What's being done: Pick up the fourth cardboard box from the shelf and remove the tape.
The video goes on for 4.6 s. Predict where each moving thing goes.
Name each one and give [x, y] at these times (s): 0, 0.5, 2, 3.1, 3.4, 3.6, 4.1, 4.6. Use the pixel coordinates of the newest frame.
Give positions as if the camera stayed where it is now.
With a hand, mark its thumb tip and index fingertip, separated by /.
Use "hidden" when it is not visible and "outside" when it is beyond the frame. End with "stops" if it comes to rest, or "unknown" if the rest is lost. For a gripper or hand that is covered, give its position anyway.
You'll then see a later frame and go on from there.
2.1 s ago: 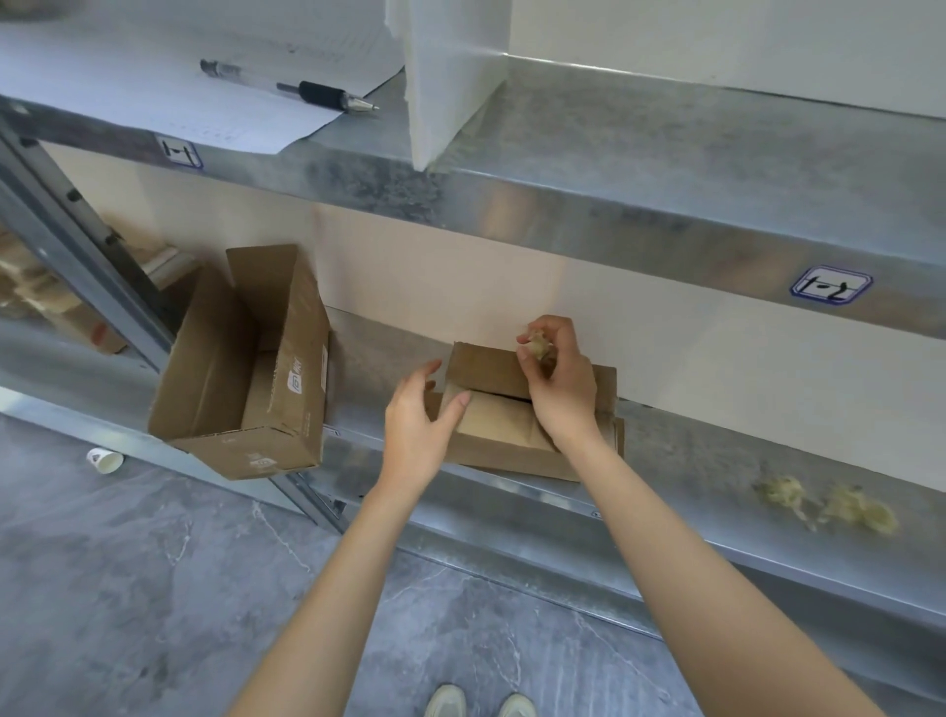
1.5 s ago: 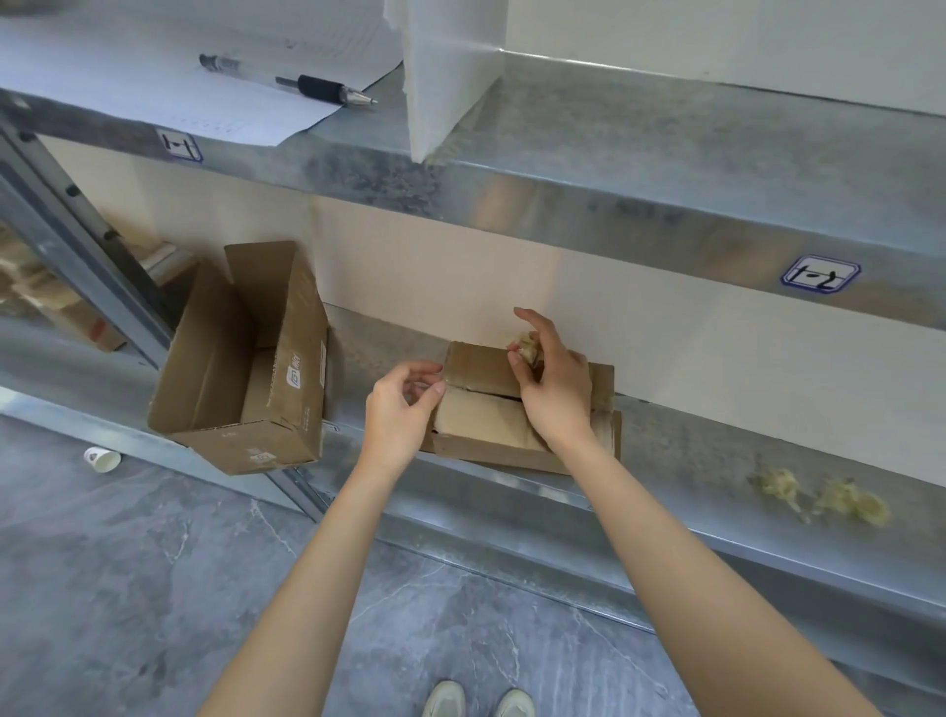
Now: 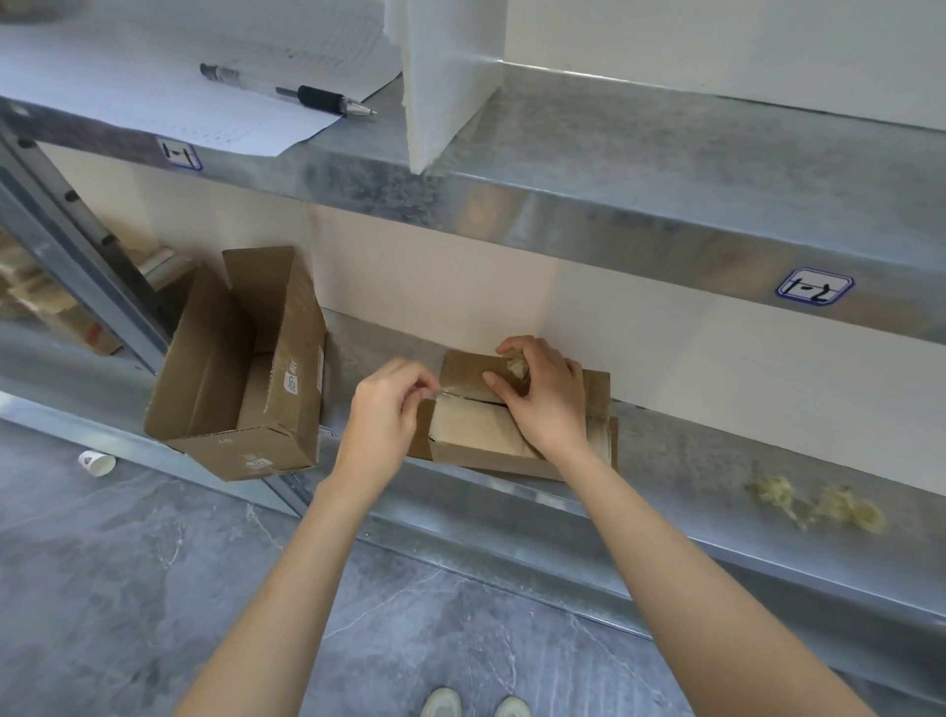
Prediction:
crumpled wad of clear tape: [514, 367] [511, 364] [512, 376] [520, 383] [524, 391] [528, 397] [533, 388] [519, 405]
left hand: [414, 389]/[433, 391] [415, 359]/[438, 357] [492, 394]/[482, 362] stops
right hand: [489, 371]/[500, 353] [493, 364]/[496, 353] [514, 358]/[506, 382] [512, 393]/[489, 371] [531, 401]/[502, 373] [526, 384]/[509, 377] [524, 395]/[539, 346] [524, 388]/[514, 384]

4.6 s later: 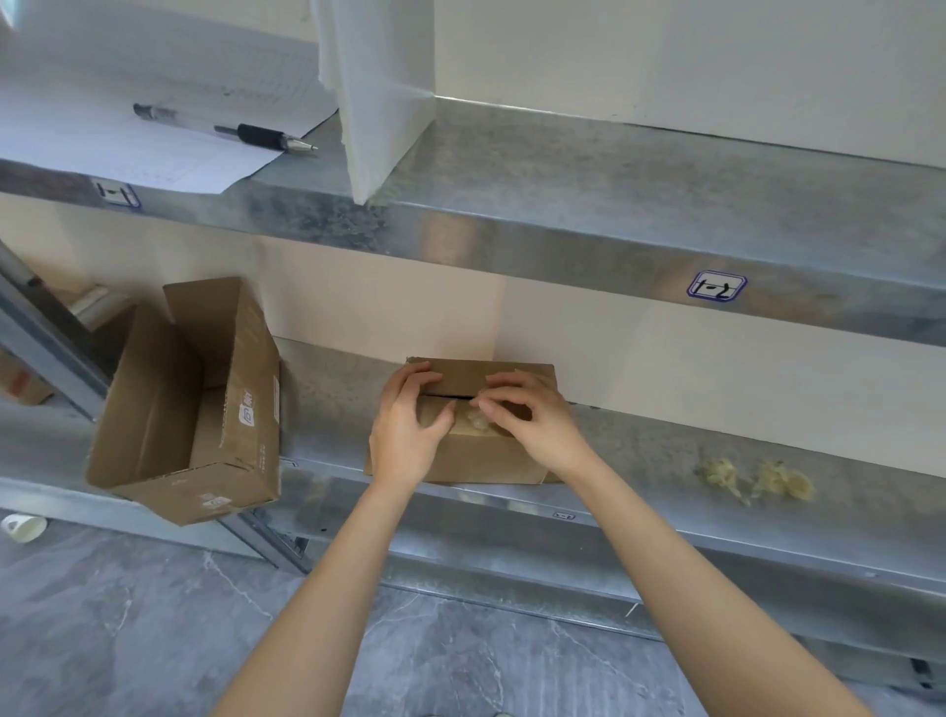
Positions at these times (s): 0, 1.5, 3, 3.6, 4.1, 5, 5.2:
crumpled wad of clear tape: [479, 415] [520, 401] [546, 395] [533, 397] [577, 399] [595, 439] [612, 448]
left hand: [451, 404]/[441, 379] [451, 403]/[443, 379] [449, 402]/[442, 380] [449, 407]/[447, 380] [498, 401]/[488, 370] stops
right hand: [482, 398]/[472, 395] [499, 400]/[511, 382] [524, 378]/[512, 363] [517, 398]/[520, 371] [556, 397]/[548, 391] [586, 437]/[590, 399] [594, 453]/[611, 427]

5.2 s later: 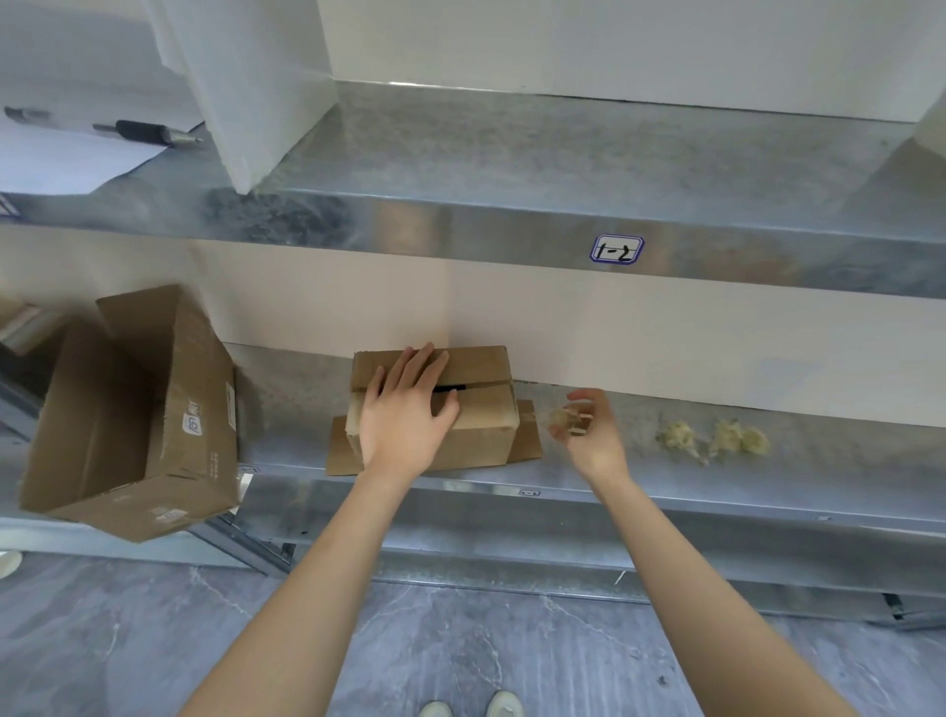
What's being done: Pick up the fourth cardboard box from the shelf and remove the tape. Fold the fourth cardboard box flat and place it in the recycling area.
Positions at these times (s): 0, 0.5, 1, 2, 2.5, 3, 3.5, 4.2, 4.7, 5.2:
crumpled wad of clear tape: [565, 421] [598, 423] [586, 447] stops
left hand: [447, 390]/[438, 358] [447, 394]/[437, 361] [448, 391]/[439, 359] [437, 421]/[410, 385] [422, 437]/[386, 393] [421, 436]/[386, 403] [417, 385]/[389, 408] [405, 403]/[427, 405] [413, 411]/[397, 421] [407, 409]/[381, 403]
right hand: [552, 428]/[567, 402] [596, 430]/[594, 412] [590, 455]/[575, 438] [461, 431]/[466, 376] [459, 429]/[484, 408] [476, 387]/[467, 388] [482, 394]/[474, 338] [478, 406]/[462, 356] [461, 404]/[450, 379] [470, 369]/[489, 359]

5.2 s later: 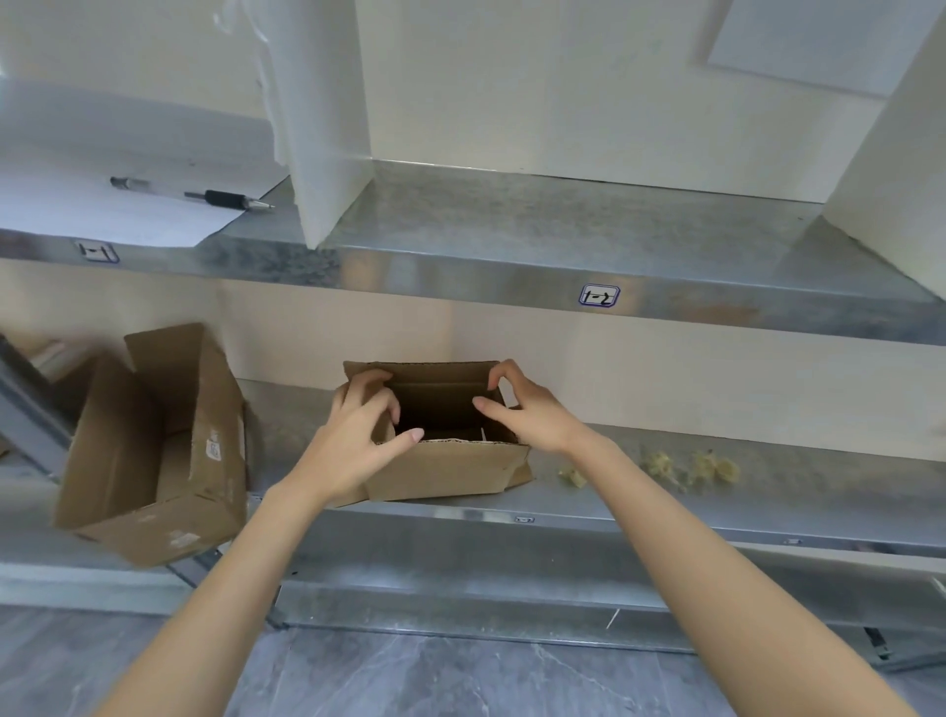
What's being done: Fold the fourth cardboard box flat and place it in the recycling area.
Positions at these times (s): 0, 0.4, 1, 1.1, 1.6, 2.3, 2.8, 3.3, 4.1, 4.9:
small cardboard box with red sticker: [435, 432] [426, 429] [424, 426] [425, 422] [440, 416] [440, 452] [441, 467] [435, 475] [431, 471] [804, 518]
left hand: [420, 432]/[395, 428] [394, 450]/[373, 402] [372, 444]/[347, 383] [373, 439]/[348, 372] [392, 456]/[356, 367] [408, 449]/[332, 390] [414, 474]/[336, 414] [412, 476]/[363, 439] [408, 470]/[356, 428] [733, 498]/[672, 422]
right hand: [475, 398]/[490, 390] [498, 386]/[503, 382] [483, 449]/[496, 364] [487, 450]/[499, 364] [511, 431]/[520, 361] [505, 418]/[544, 360] [502, 440]/[538, 402] [475, 463]/[484, 434] [488, 478]/[505, 453] [862, 546]/[906, 496]

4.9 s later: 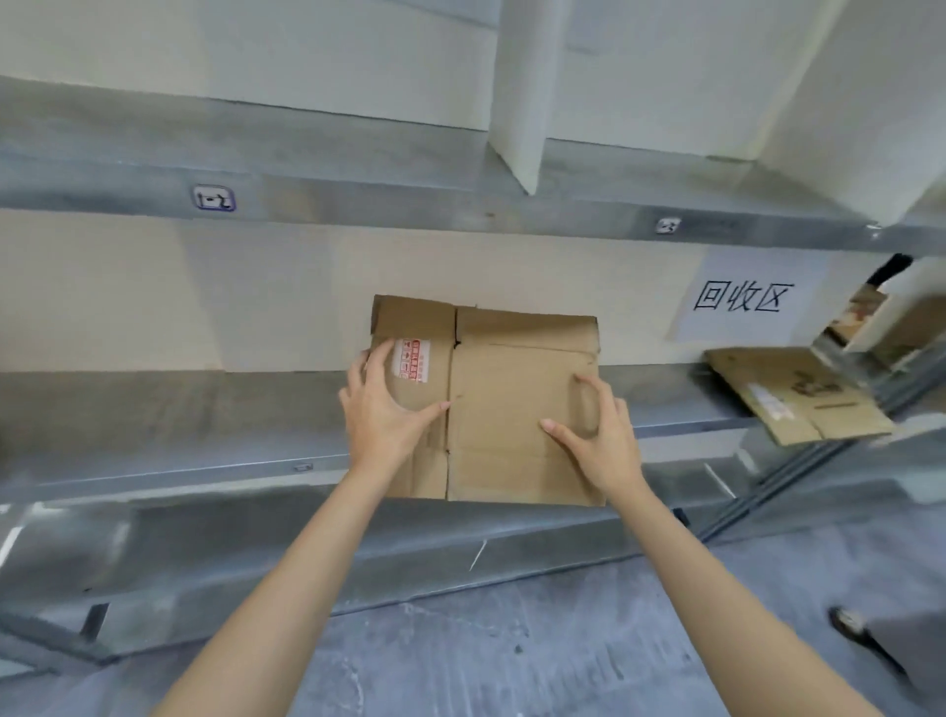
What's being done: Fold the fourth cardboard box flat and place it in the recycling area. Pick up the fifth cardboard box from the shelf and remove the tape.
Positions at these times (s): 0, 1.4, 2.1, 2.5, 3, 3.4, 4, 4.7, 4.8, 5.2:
small cardboard box with red sticker: [488, 401] [827, 381] [820, 385] [825, 384] [840, 385] [840, 385] hidden hidden hidden hidden
left hand: [449, 399]/[394, 340] [756, 385]/[727, 355] [778, 393]/[744, 368] [785, 388]/[753, 363] [785, 359]/[731, 335] [708, 352]/[660, 317] [473, 433]/[403, 391] [106, 431]/outside [40, 430]/outside outside
right hand: [543, 418]/[577, 373] [851, 381]/[872, 364] [825, 388]/[834, 371] [822, 390]/[812, 376] [797, 346]/[784, 326] [709, 334]/[691, 304] [522, 375]/[502, 326] [203, 385]/[184, 332] [152, 379]/[134, 326] [39, 381]/[26, 329]

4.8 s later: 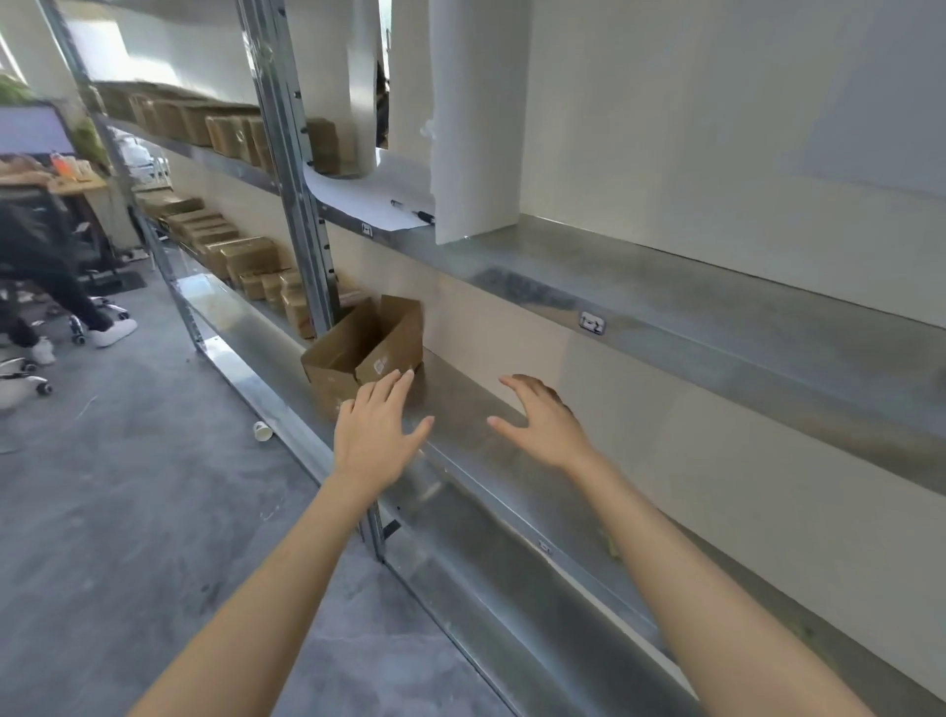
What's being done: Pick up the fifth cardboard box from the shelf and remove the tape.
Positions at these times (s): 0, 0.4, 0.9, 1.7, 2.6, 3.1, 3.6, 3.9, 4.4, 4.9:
larger cardboard box with white labels: [365, 352] [365, 352] [371, 359] [453, 410] [525, 443] [527, 446] [529, 430] [527, 420] [533, 459] [526, 452]
left hand: [429, 412]/[405, 369] [388, 380]/[374, 348] [381, 380]/[382, 353] [377, 402]/[398, 394] [440, 403]/[447, 373] [443, 439]/[441, 405] [454, 416]/[450, 376] [458, 394]/[447, 345] [482, 409]/[486, 376] [486, 399]/[488, 372]
right hand: [490, 416]/[504, 377] [448, 382]/[462, 351] [433, 383]/[454, 360] [472, 400]/[493, 365] [584, 471]/[603, 453] [559, 502]/[590, 492] [561, 460]/[597, 446] [552, 440]/[597, 415] [592, 441]/[606, 435] [572, 433]/[598, 420]

